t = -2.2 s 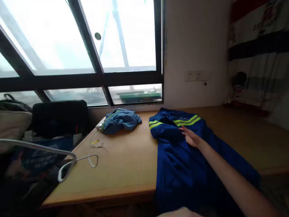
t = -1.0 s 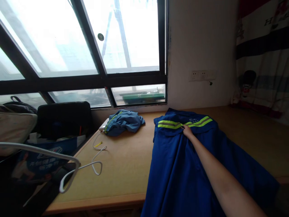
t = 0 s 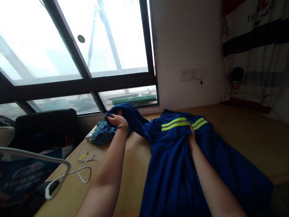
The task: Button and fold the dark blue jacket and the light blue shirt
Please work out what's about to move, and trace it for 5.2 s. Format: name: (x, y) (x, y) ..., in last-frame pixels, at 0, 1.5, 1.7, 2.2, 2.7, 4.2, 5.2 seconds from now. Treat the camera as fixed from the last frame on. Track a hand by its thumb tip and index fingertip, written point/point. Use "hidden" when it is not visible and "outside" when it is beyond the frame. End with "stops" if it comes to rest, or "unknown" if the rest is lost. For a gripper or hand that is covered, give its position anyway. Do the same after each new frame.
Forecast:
dark blue jacket with reflective stripes: (190, 160) (178, 170) (179, 168) (178, 164) (179, 165) (176, 163) (181, 163)
left hand: (129, 113)/(128, 115) (148, 141)/(147, 134) (160, 141)/(162, 140) (163, 140)/(160, 139) (158, 138)/(159, 140) (145, 124)/(152, 125) (173, 142)/(171, 143)
right hand: (186, 124)/(179, 123) (170, 141)/(172, 138) (171, 141)/(171, 137) (175, 138)/(176, 137) (179, 130)/(178, 128) (180, 129)/(182, 131) (184, 129)/(184, 126)

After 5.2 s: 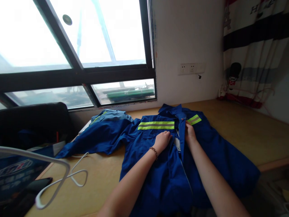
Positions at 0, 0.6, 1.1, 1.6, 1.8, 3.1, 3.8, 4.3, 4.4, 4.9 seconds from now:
left hand: (171, 136)/(170, 137) (176, 131)/(174, 128) (165, 128)/(162, 128) (164, 128)/(163, 127) (163, 128)/(162, 128) (166, 130)/(165, 131) (163, 129)/(160, 129) (163, 130)/(159, 127) stops
right hand: (183, 123)/(183, 120) (181, 122)/(180, 119) (176, 124)/(173, 121) (169, 130)/(165, 127) (168, 129)/(164, 127) (167, 131)/(166, 132) (165, 131)/(164, 128) (165, 132)/(163, 125) stops

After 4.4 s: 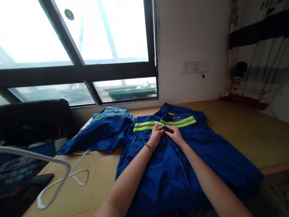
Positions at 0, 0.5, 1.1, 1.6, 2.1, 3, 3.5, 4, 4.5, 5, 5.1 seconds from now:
left hand: (165, 130)/(161, 126) (165, 131)/(161, 126) (166, 129)/(165, 126) (167, 129)/(167, 120) (168, 129)/(168, 122) (168, 134)/(166, 135) (170, 137)/(167, 137) (168, 134)/(167, 135) (168, 135)/(168, 135) (168, 135)/(165, 134) (168, 135)/(165, 134)
right hand: (167, 132)/(165, 125) (166, 132)/(164, 125) (170, 128)/(170, 127) (172, 140)/(172, 138) (175, 138)/(172, 136) (175, 135)/(173, 135) (172, 135)/(170, 135) unknown

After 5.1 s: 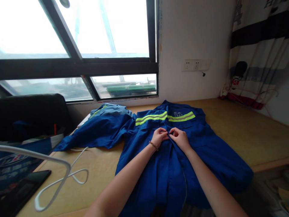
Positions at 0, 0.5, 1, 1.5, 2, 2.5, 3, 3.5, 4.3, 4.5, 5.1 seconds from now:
dark blue jacket with reflective stripes: (174, 149) (175, 149) (175, 150) (174, 143) (177, 142) (179, 145) stops
left hand: (169, 132)/(165, 131) (169, 134)/(166, 130) (172, 138)/(173, 131) (170, 128)/(170, 121) (174, 133)/(172, 123) (175, 139)/(175, 137) (174, 137)/(173, 137) (176, 134)/(172, 135) stops
right hand: (170, 135)/(170, 133) (170, 135)/(168, 129) (175, 136)/(175, 136) (178, 130)/(177, 130) (186, 137)/(180, 131) (176, 136)/(177, 134) (175, 135)/(175, 135) (177, 133)/(175, 133) (179, 132)/(176, 132) (179, 132)/(176, 133) (175, 137)/(176, 138)

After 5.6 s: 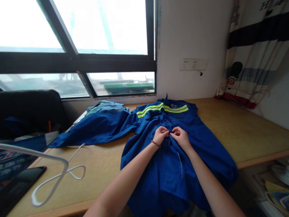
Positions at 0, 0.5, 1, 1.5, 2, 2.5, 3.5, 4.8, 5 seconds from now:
dark blue jacket with reflective stripes: (174, 142) (174, 141) (174, 141) (170, 136) (173, 136) (174, 137) stops
left hand: (171, 131)/(167, 131) (170, 131)/(167, 129) (161, 135)/(155, 129) (157, 128)/(152, 120) (175, 149)/(175, 136) (176, 162)/(179, 146) (174, 150)/(176, 148) (177, 149)/(174, 148) (177, 150)/(174, 149)
right hand: (171, 134)/(173, 132) (172, 134)/(170, 128) (176, 132)/(175, 129) (175, 126)/(174, 122) (176, 125)/(175, 121) (186, 156)/(181, 146) (188, 161)/(186, 161) (179, 148)/(176, 147) (178, 148)/(175, 148)

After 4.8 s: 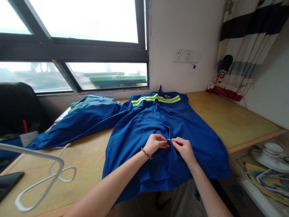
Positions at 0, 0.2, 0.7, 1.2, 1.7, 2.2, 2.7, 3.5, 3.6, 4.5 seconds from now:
dark blue jacket with reflective stripes: (166, 133) (166, 133) (165, 134) (165, 134) (165, 133) (165, 132) (163, 128) (163, 120) stops
left hand: (170, 143)/(167, 142) (170, 143)/(167, 143) (169, 140)/(164, 141) (168, 139)/(163, 141) (169, 141)/(164, 139) (164, 141)/(165, 139) (162, 134)/(163, 126) (169, 140)/(170, 139) (170, 140)/(171, 138) (166, 132)/(163, 133)
right hand: (172, 142)/(169, 141) (171, 142)/(169, 142) (168, 144)/(170, 145) (168, 144)/(171, 143) (169, 144)/(168, 140) (169, 160)/(165, 154) (171, 150)/(167, 145) (172, 127)/(169, 131) stops

